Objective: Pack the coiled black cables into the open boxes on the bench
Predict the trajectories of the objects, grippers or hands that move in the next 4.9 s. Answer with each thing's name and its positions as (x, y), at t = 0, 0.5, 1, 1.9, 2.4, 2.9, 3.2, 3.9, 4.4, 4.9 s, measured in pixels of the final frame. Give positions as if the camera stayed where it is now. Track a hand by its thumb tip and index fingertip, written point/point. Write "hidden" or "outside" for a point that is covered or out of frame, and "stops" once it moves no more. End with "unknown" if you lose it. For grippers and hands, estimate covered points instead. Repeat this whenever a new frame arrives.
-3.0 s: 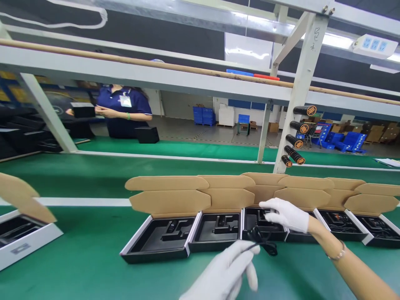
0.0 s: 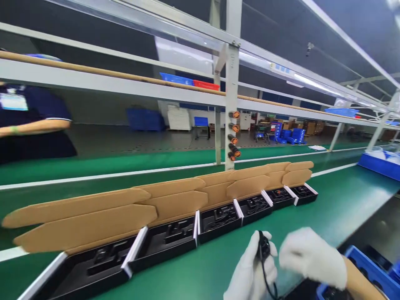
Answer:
coiled black cable: (266, 265) (203, 241) (212, 262) (210, 271) (175, 275) (148, 255) (163, 227) (172, 240) (168, 244) (168, 244)
black cap with orange logo: (231, 157) (231, 159) (199, 234) (168, 272) (193, 208) hidden hidden hidden hidden hidden
left hand: (259, 231)/(269, 237) (198, 212)/(210, 223) unknown
right hand: (278, 246)/(285, 257) (228, 159)/(236, 158) (208, 251)/(212, 237) (210, 252)/(198, 237) (199, 214)/(196, 206) (158, 249)/(155, 226) (166, 221)/(161, 210) (181, 246)/(183, 241) (174, 261)/(170, 257) (177, 260)/(170, 256)

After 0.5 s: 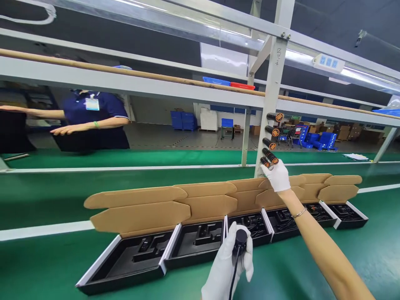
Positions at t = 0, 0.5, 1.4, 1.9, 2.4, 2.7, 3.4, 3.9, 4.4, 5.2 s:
coiled black cable: (238, 257) (249, 287) outside (206, 283) (185, 254) (199, 229) (204, 240) (200, 244) stops
open cardboard box with black tray: outside outside outside outside outside outside outside outside outside (52, 267)
black cap with orange logo: (267, 164) (247, 264) hidden (230, 217) hidden hidden hidden hidden hidden hidden
right hand: (262, 164)/(270, 163) (247, 276)/(251, 258) (259, 290)/(250, 272) (232, 221)/(229, 212) (195, 254)/(192, 227) (203, 225)/(199, 212) (212, 250)/(213, 244) (205, 264)/(201, 258) (208, 264)/(201, 256) (206, 263)/(206, 255)

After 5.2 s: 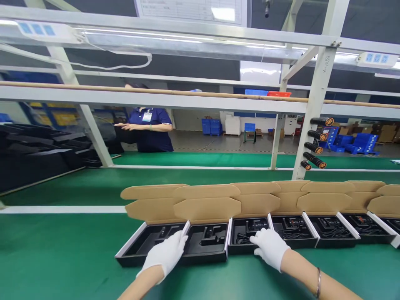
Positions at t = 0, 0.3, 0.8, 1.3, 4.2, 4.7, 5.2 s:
coiled black cable: hidden hidden hidden hidden outside outside (314, 254)
open cardboard box with black tray: (153, 233) (98, 248) (161, 229) (138, 237) hidden hidden (163, 229)
open cardboard box with black tray: (208, 227) (171, 227) (209, 229) stops
left hand: (184, 236)/(186, 231) (148, 235)/(151, 226) (186, 235)/(193, 222) (147, 249)/(160, 239) unknown
right hand: (255, 253)/(254, 245) (258, 250)/(256, 244) (259, 250)/(256, 244) (259, 249)/(255, 242) outside outside (315, 170)/(319, 169)

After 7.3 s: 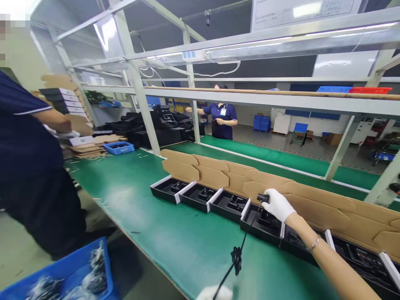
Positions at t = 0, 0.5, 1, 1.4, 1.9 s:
coiled black cable: (239, 250) (247, 232) (253, 222) (267, 207) (265, 215)
right hand: (267, 204)/(266, 198) (275, 216)/(272, 209) (277, 220)/(273, 215) (268, 212)/(264, 195) (273, 214)/(270, 212)

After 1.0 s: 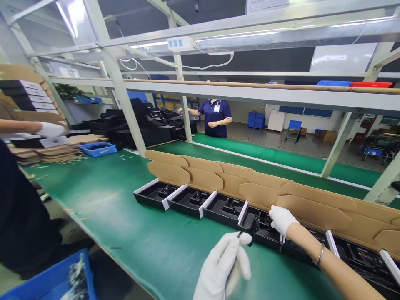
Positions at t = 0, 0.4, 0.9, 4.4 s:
coiled black cable: (253, 228) (275, 218) (273, 220) hidden
left hand: (235, 236)/(247, 238) (256, 203)/(261, 207) (277, 209)/(267, 217) unknown
right hand: (277, 222)/(273, 217) (270, 217)/(264, 198) (273, 217)/(270, 215) unknown

